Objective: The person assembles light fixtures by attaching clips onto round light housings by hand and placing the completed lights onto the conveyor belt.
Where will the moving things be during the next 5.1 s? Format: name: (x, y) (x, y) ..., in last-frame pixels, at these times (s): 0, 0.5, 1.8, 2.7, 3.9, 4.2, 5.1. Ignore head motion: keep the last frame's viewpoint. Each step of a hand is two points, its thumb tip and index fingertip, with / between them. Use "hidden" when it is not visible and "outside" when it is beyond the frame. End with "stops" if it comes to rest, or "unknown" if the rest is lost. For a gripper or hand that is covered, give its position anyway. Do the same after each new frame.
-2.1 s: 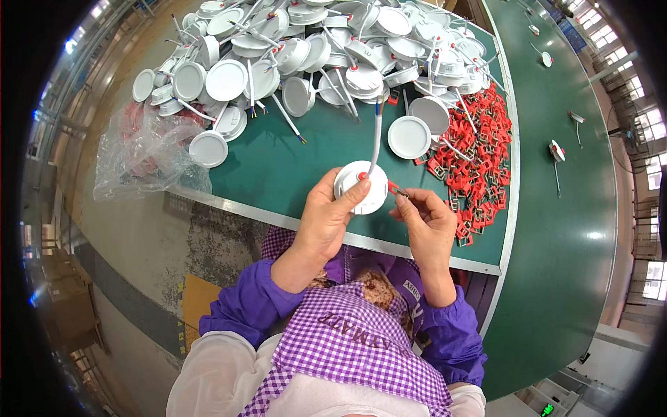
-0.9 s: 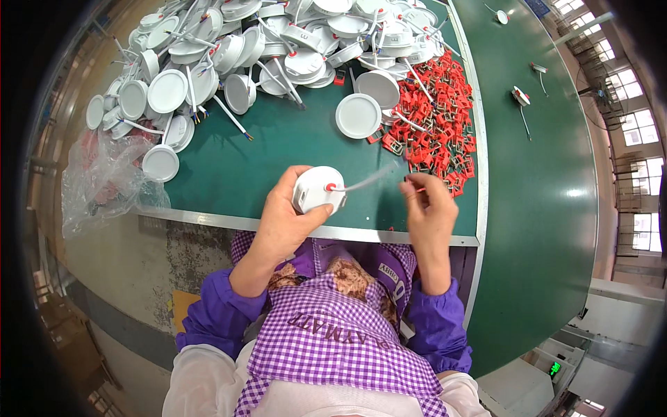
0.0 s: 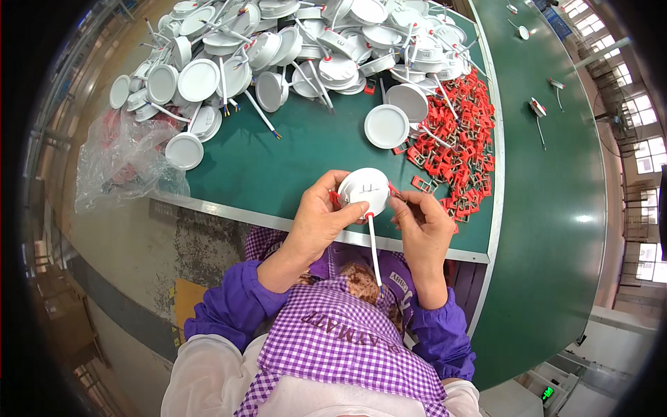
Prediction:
round white light housing with cable: (365, 192) (360, 191) (536, 127) stops
round white light housing with cable: (387, 126) (387, 126) (358, 116) (350, 187) (357, 225) (345, 233) (347, 191)
red spring clip: (423, 185) (423, 185) (417, 181) (406, 170) (378, 211) (351, 216) (334, 204)
red spring clip: hidden hidden hidden hidden (426, 184) (426, 184) (389, 182)
left hand: (367, 205)/(361, 181) (363, 205)/(363, 179) (360, 131)/(361, 94) (357, 202)/(352, 175) (361, 241)/(360, 219) (351, 237)/(356, 208) (346, 195)/(338, 184)
right hand: (397, 203)/(401, 195) (391, 204)/(392, 197) (423, 191)/(424, 182) (412, 176)/(418, 172) (376, 228)/(384, 201) (393, 225)/(400, 205) (389, 190)/(396, 188)

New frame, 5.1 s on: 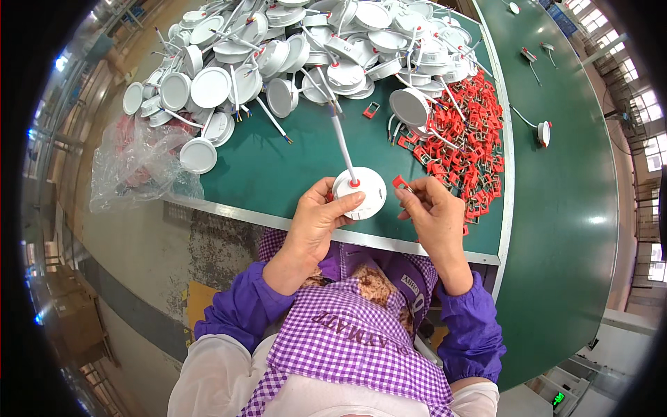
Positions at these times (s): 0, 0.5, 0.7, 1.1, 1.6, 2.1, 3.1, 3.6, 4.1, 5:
round white light housing with cable: (360, 193) (363, 188) (362, 188) (373, 203) (564, 187) (539, 109) stops
round white light housing with cable: (410, 107) (410, 107) (410, 107) (410, 107) (410, 107) (375, 142) (362, 183) (363, 181) (373, 186) (350, 203)
red spring clip: (347, 205) (337, 198) (335, 197) (343, 210) hidden hidden hidden hidden hidden hidden
red spring clip: (401, 185) (390, 184) (388, 184) (402, 199) (563, 205) hidden hidden hidden hidden hidden
red spring clip: hidden hidden hidden hidden hidden (456, 229) (397, 188) (412, 179) (399, 181) (359, 201)
left hand: (359, 197)/(352, 186) (371, 199)/(362, 180) (371, 203)/(365, 182) (375, 220)/(372, 202) (449, 122)/(439, 80) (386, 154)/(386, 128) (354, 189)/(348, 170) (363, 188)/(354, 169) (372, 200)/(365, 175) (343, 220)/(339, 195)
right hand: (401, 192)/(408, 190) (390, 201)/(393, 193) (391, 200)/(394, 194) (395, 214)/(408, 186) (550, 204)/(559, 198) (448, 232)/(459, 218) (401, 196)/(406, 192) (415, 190)/(423, 182) (399, 200)/(403, 192) (411, 203)/(410, 193)

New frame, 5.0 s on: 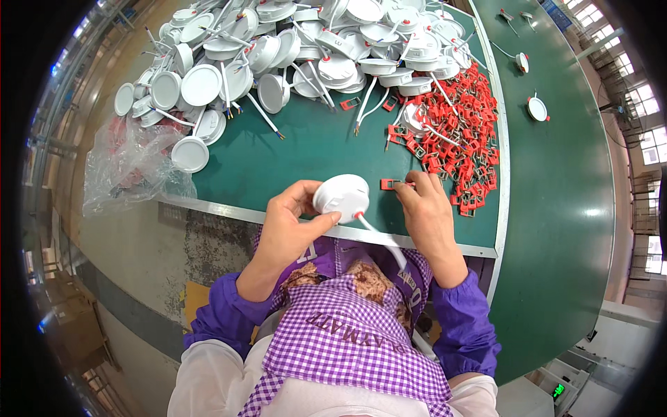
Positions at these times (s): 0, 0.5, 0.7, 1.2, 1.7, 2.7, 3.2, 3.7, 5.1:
round white light housing with cable: (342, 198) (357, 192) (362, 188) (365, 187) (374, 195) (574, 175) stops
round white light housing with cable: (338, 71) (338, 71) (338, 71) (338, 71) (338, 71) (341, 89) (373, 180) (373, 180) (380, 199)
red spring clip: (352, 196) (332, 207) (334, 205) (338, 201) (347, 206) hidden hidden hidden hidden
red spring clip: (391, 185) (388, 184) (388, 182) (390, 183) (405, 189) hidden hidden hidden hidden
left hand: (336, 216)/(331, 190) (361, 204)/(357, 181) (366, 201)/(363, 181) (369, 201)/(367, 182) (376, 210)/(377, 188) (344, 36)/(332, 13) (368, 111)/(367, 86) (322, 172)/(307, 152) (391, 209)/(384, 188)
right hand: (405, 197)/(404, 187) (395, 195)/(399, 189) (391, 201)/(395, 190) (391, 203)/(394, 195) (403, 205)/(414, 182) (517, 200)/(525, 187) (419, 201)/(420, 187) (424, 196)/(426, 187) (406, 210)/(410, 199)

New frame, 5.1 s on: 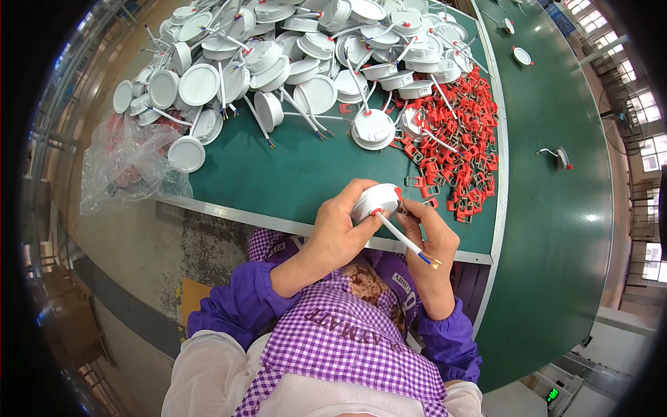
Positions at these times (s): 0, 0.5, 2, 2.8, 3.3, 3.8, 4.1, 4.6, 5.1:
round white light housing with cable: (376, 203) (381, 206) (374, 216) (373, 213) (367, 206) (370, 209) (380, 227) (556, 158) (556, 158)
round white light housing with cable: (373, 129) (373, 129) (373, 129) (373, 129) (373, 129) (373, 129) (373, 129) (375, 129) (370, 175)
red spring clip: hidden hidden (427, 203) (396, 200) (395, 195) (399, 197) (412, 214) hidden hidden
left hand: (386, 213)/(380, 192) (388, 216)/(385, 193) (363, 232)/(365, 205) (379, 225)/(377, 201) (378, 219)/(374, 197) (376, 222)/(378, 201) (388, 243)/(391, 217) (376, 115)/(359, 100) (364, 161)/(361, 146)
right hand: (402, 215)/(406, 204) (406, 215)/(414, 206) (429, 210)/(438, 197) (410, 209)/(413, 202) (403, 216)/(405, 205) (404, 215)/(406, 208) (410, 230)/(415, 201) (511, 210)/(522, 198) (419, 201)/(426, 199)

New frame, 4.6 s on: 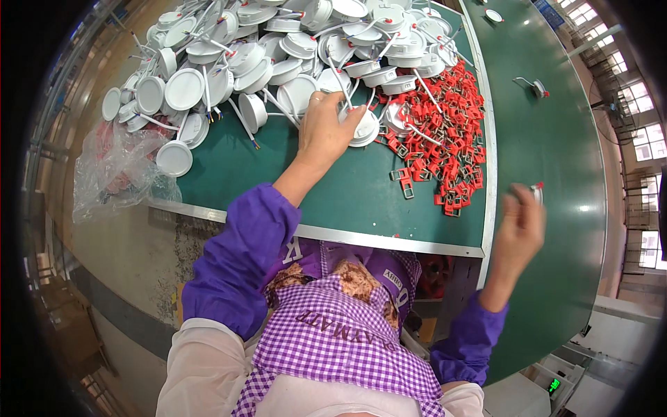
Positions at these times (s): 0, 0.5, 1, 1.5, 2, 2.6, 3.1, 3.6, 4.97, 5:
round white light housing with cable: (361, 126) (356, 172) (353, 197) (353, 197) (359, 197) (366, 220) (342, 198) (344, 203) (353, 209) (353, 210)
red spring clip: (406, 188) (406, 193) (385, 190) (383, 192) (384, 193) (392, 210) hidden hidden hidden hidden
red spring clip: (399, 174) (399, 174) (399, 174) (399, 174) (399, 174) (399, 174) (395, 175) (383, 181) (379, 195) (380, 196)
left hand: (361, 112)/(344, 98) (350, 158)/(346, 144) (363, 197)/(355, 174) (367, 205)/(356, 180) (369, 207)/(362, 183) (368, 232)/(371, 205) (348, 217)/(345, 188) (361, 212)/(356, 195) (373, 219)/(368, 202) (373, 220)/(367, 204)
right hand: (501, 203)/(512, 191) (407, 197)/(415, 194) (398, 198)/(396, 186) (394, 199)/(397, 189) (386, 209)/(390, 201) (386, 227)/(396, 201) (397, 181)/(403, 177) (393, 188)/(397, 177) (392, 221)/(387, 200) (393, 220)/(390, 197)

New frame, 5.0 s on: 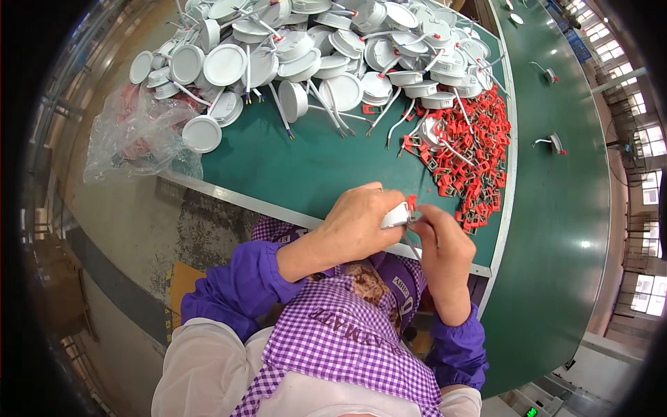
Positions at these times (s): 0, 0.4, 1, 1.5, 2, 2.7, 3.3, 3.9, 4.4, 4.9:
round white light housing with cable: (394, 215) (415, 234) (572, 202) stops
round white light housing with cable: (293, 101) (293, 101) (293, 101) (309, 137) (299, 148) (343, 221) (382, 209) (394, 214) (391, 237) (385, 218)
round white light housing with cable: hidden hidden hidden (361, 110) (320, 116) (380, 164) stops
round white light housing with cable: (341, 92) (341, 92) (341, 92) (338, 126) (341, 119) (329, 141) stops
red spring clip: (412, 204) (436, 221) hidden hidden hidden hidden hidden hidden hidden hidden
red spring clip: hidden hidden hidden (439, 172) (447, 182) (416, 202) (409, 203) (416, 209) (415, 229) hidden
left hand: (398, 226)/(395, 210) (408, 243)/(418, 213) (328, 113)/(337, 101) (332, 107)/(332, 100) (303, 136)/(292, 114) (349, 194)/(354, 189) (392, 219)/(387, 198) (398, 228)/(400, 205) (398, 249)/(401, 227) (386, 222)/(388, 205)
right hand: (418, 229)/(420, 207) (441, 237)/(446, 207) (511, 214)/(517, 203) (444, 179)/(445, 167) (447, 184)/(452, 182) (416, 208)/(418, 202) (415, 217)/(419, 203) (415, 226)/(421, 216) (410, 245)/(419, 230) (448, 203)/(459, 192)

